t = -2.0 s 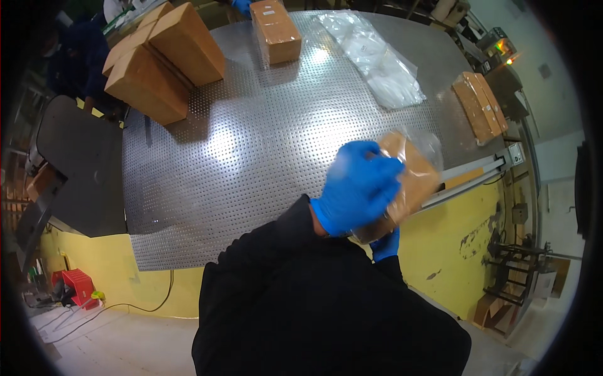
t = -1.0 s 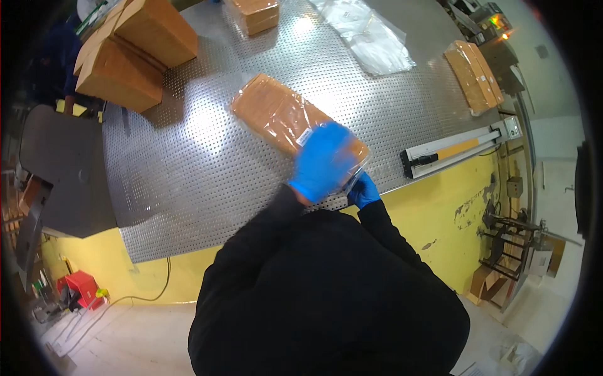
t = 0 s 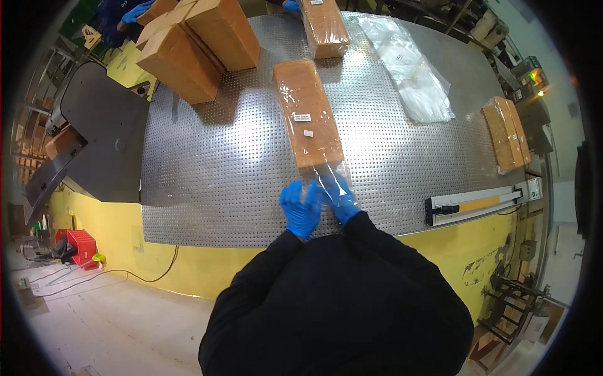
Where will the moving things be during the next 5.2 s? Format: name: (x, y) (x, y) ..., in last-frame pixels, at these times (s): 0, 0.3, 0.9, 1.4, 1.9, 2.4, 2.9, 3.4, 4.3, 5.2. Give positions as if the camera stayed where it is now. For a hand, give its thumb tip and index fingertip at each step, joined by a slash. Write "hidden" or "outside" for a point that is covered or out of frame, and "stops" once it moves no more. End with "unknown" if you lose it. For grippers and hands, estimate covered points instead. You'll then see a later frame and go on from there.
bread loaf in clear plastic bag: (307, 118) (307, 119) (316, 166) (322, 176) (315, 178) (317, 182) (318, 183) (319, 185) (320, 146) (378, 154)
left hand: (314, 196)/(314, 182) (298, 206)/(302, 190) (293, 243)/(304, 237) (300, 134)/(299, 129) (287, 134)/(288, 129) (283, 141)/(285, 141) (285, 143)/(287, 140) (288, 142)/(290, 139) (317, 210)/(314, 195) (350, 145)/(364, 148)
right hand: (336, 182)/(331, 174) (372, 199)/(375, 193) (344, 235)/(342, 230) (337, 135)/(323, 133) (330, 133)/(330, 129) (341, 143)/(337, 140) (343, 141)/(340, 140) (337, 133)/(335, 137) (339, 207)/(341, 197) (403, 210)/(403, 205)

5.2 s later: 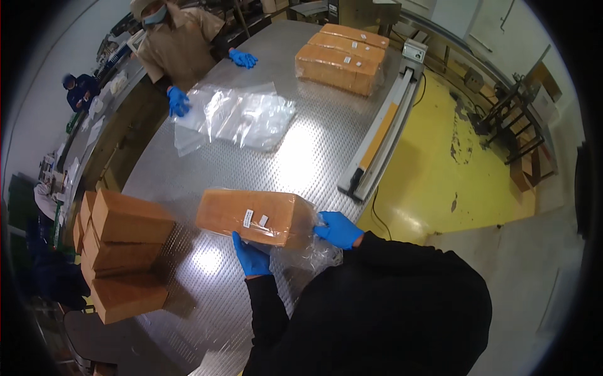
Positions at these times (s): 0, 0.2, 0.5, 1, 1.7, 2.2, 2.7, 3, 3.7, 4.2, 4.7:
bread loaf in clear plastic bag: (256, 218) (293, 172) (330, 114) (325, 89) stops
rectangular bread loaf: (127, 297) (127, 297) (127, 297) (127, 297) (127, 297) (127, 297) (127, 297) (127, 297) (127, 302) (135, 300) (148, 287)
clear plastic bag with labels: hidden hidden hidden (245, 108) (245, 114) (264, 179) (231, 259) (218, 309) (208, 342) (209, 349) (211, 349)
left hand: (236, 234)/(250, 220) (269, 183)/(285, 172) (316, 121)/(322, 121) (270, 118)/(265, 116) (267, 119)/(268, 119) (294, 226)/(297, 222) (247, 317)/(234, 314) (235, 347)/(223, 348) (241, 348)/(226, 346) (238, 356)/(223, 352) (245, 313)/(230, 307)
right hand: (317, 229)/(315, 224) (351, 188)/(351, 183) (379, 130)/(378, 127) (377, 100)/(380, 93) (394, 128)/(391, 125) (315, 196)/(306, 191) (271, 251)/(263, 241) (247, 296)/(236, 285) (100, 312)/(89, 304) (105, 316)/(101, 307) (114, 300)/(110, 293)

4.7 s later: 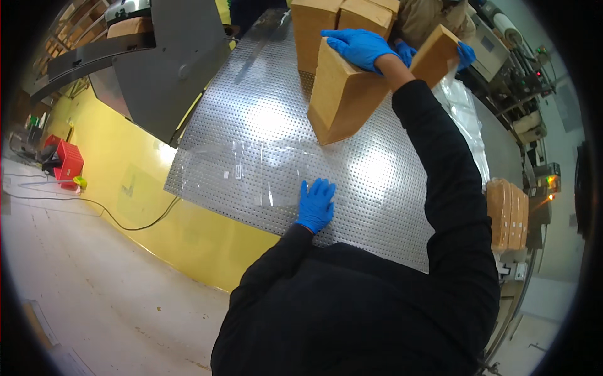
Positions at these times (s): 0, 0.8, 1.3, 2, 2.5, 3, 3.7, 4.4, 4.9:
rectangular bread loaf: (347, 89) (433, 180) stops
clear plastic bag with labels: (259, 174) (262, 177) (265, 178) (271, 185) (270, 180) (281, 189) (323, 238) (466, 298) (469, 293)
left hand: (328, 204)/(331, 187) (307, 208)/(304, 202) (331, 230)/(325, 220) (330, 229)/(328, 218) (294, 201)/(291, 203) (314, 215)/(318, 211) (358, 222)/(364, 217) (442, 302)/(442, 293) (430, 265)/(432, 254)
right hand: (332, 41)/(328, 33) (434, 225)/(432, 206) (335, 209)/(332, 212) (334, 212)/(331, 215) (335, 210)/(342, 213) (344, 198)/(332, 196) (397, 271)/(388, 272) (470, 243)/(466, 245) (498, 256)/(497, 251)

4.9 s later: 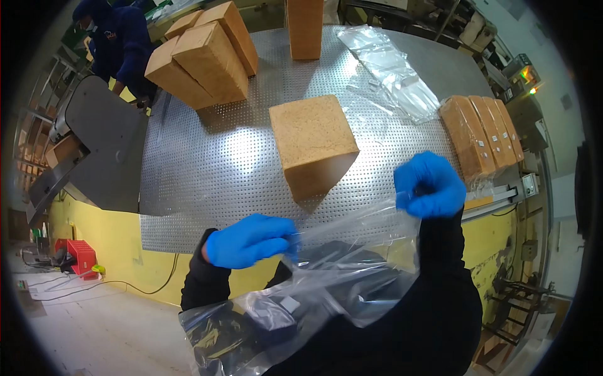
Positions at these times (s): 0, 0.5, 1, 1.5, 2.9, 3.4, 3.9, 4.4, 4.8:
clear plastic bag with labels: (306, 287) (307, 268) (305, 219) (318, 172) (327, 177) (327, 179) (322, 182) (321, 189) (322, 189)
left hand: (285, 253)/(296, 238) (269, 172)/(262, 184) (269, 113)/(277, 112) (268, 117)/(282, 110) (284, 179)/(288, 181) (278, 174)/(279, 170) (276, 178)/(277, 172) (275, 177)/(282, 174) (273, 169)/(280, 167)
right hand: (406, 210)/(399, 204) (366, 142)/(367, 144) (339, 96)/(337, 97) (332, 102)/(324, 102) (356, 154)/(348, 147) (350, 173)/(344, 163) (347, 173)/(338, 167) (345, 169)/(335, 162) (344, 160)/(334, 155)

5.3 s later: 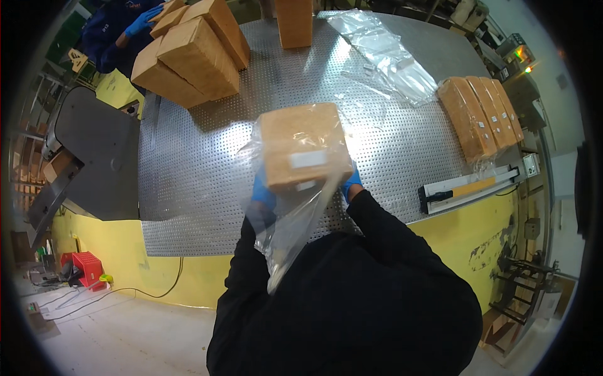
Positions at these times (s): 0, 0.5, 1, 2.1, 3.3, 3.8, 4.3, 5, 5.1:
rectangular bread loaf: (303, 150) (303, 150) (303, 150) (321, 153) (399, 166) (372, 162) (281, 182) (271, 175) (258, 179)
clear plastic bag with labels: (297, 179) (293, 181) (285, 151) (324, 145) (406, 154) (384, 140) (312, 156) (287, 167) (278, 167)
left hand: (279, 174)/(282, 166) (277, 181)/(276, 173) (284, 184)/(280, 179) (284, 181)/(283, 172) (356, 170)/(363, 166) (355, 172)/(365, 169) (268, 167)/(267, 150) (263, 177)/(248, 167) (347, 190)/(343, 183)
right hand: (335, 158)/(329, 158) (331, 165)/(328, 162) (329, 173)/(332, 167) (337, 180)/(331, 175) (393, 188)/(389, 183) (375, 172)/(370, 169) (372, 171)/(367, 174) (352, 183)/(344, 180) (339, 195)/(333, 189)

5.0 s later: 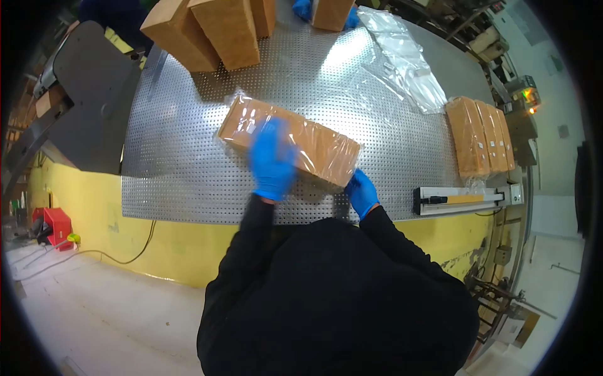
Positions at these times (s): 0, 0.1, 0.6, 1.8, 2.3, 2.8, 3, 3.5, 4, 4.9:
rectangular bread loaf: (290, 141) (285, 139) (267, 134) (240, 135) (246, 138) (248, 139) (250, 138) (317, 173) (365, 193) (331, 156)
clear plastic bag with labels: (290, 141) (285, 139) (272, 138) (245, 143) (252, 146) (250, 143) (252, 141) (318, 172) (365, 193) (333, 154)
left hand: (273, 144)/(259, 130) (355, 174)/(352, 166) (358, 188)/(361, 182) (258, 214)/(260, 205) (276, 210)/(260, 207) (300, 222)/(295, 202) (286, 214)/(291, 201) (290, 127)/(275, 111) (355, 151)/(345, 129) (338, 103)/(341, 88)
right hand: (354, 170)/(346, 166) (339, 180)/(332, 173) (304, 176)/(297, 167) (295, 196)/(300, 187) (303, 195)/(310, 186) (287, 207)/(287, 195) (292, 197)/(294, 194) (361, 219)/(358, 219) (394, 242)/(389, 237) (361, 180)/(363, 175)

